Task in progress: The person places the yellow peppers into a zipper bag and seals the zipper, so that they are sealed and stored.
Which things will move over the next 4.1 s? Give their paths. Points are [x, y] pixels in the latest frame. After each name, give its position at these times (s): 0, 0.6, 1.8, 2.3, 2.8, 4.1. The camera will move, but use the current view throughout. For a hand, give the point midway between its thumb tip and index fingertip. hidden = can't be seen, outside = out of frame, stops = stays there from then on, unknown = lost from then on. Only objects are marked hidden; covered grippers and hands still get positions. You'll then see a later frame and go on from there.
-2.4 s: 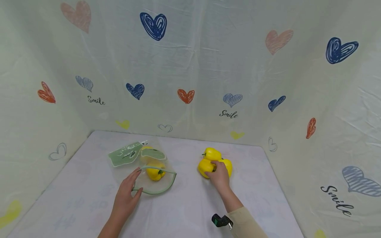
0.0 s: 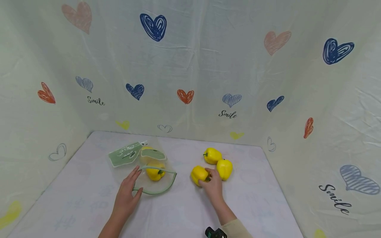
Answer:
yellow bell pepper: [199, 175] [192, 180] [167, 187] [161, 186] [157, 185] [153, 177]
right hand: [200, 177] [192, 181] [166, 186] [159, 185] [156, 185] [151, 178]

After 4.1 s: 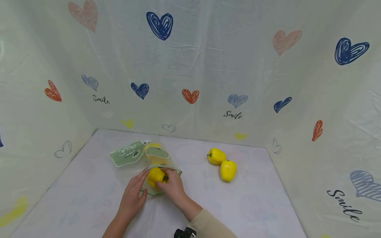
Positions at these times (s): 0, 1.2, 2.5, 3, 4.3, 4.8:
yellow bell pepper: [157, 177] [153, 172] [149, 170] [150, 171] stops
right hand: [155, 178] [150, 170] [148, 167] [149, 170] [169, 185] [187, 181]

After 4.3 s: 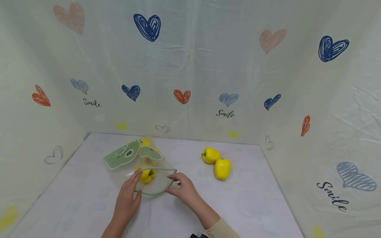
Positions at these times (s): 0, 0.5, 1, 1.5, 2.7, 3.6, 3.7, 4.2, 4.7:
yellow bell pepper: [223, 169] [223, 169] [223, 169] [223, 169] [222, 169] [221, 168] [221, 168] [219, 169] [208, 170]
right hand: [164, 185] [181, 181] [197, 182] [207, 179] [223, 169] [221, 170] [221, 170] [218, 170] [206, 171]

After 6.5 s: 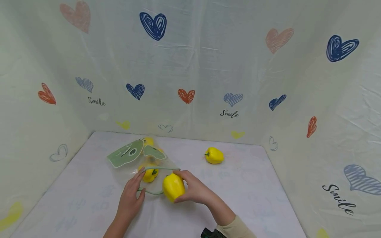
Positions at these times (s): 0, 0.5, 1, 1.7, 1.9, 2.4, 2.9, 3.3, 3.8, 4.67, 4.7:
yellow bell pepper: [173, 187] [167, 189] [162, 187] [160, 182] [159, 180] [158, 180] [158, 178] [155, 176] [151, 173] [149, 171] [149, 171]
right hand: [170, 188] [163, 190] [158, 186] [155, 182] [154, 180] [153, 179] [153, 175] [152, 177] [150, 174] [147, 172] [147, 172]

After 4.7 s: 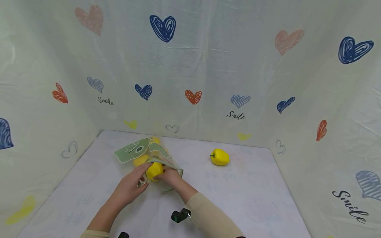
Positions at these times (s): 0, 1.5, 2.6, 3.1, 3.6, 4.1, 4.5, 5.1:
right hand: [153, 172] [154, 170] [167, 183] [181, 178] [196, 173] [210, 167] [216, 165] [219, 162]

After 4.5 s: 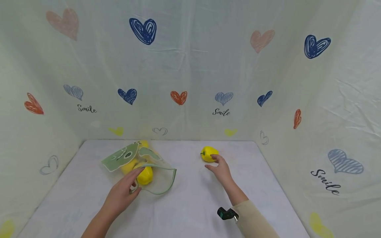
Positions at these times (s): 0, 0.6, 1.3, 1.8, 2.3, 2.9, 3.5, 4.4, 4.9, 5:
yellow bell pepper: [210, 154] [209, 154] [208, 154] [209, 154] [208, 155] [205, 158] [199, 162] [192, 173] [186, 179] [185, 180]
right hand: [207, 162] [209, 159] [208, 155] [209, 154] [209, 154] [205, 157] [199, 162] [192, 173] [186, 179] [184, 181]

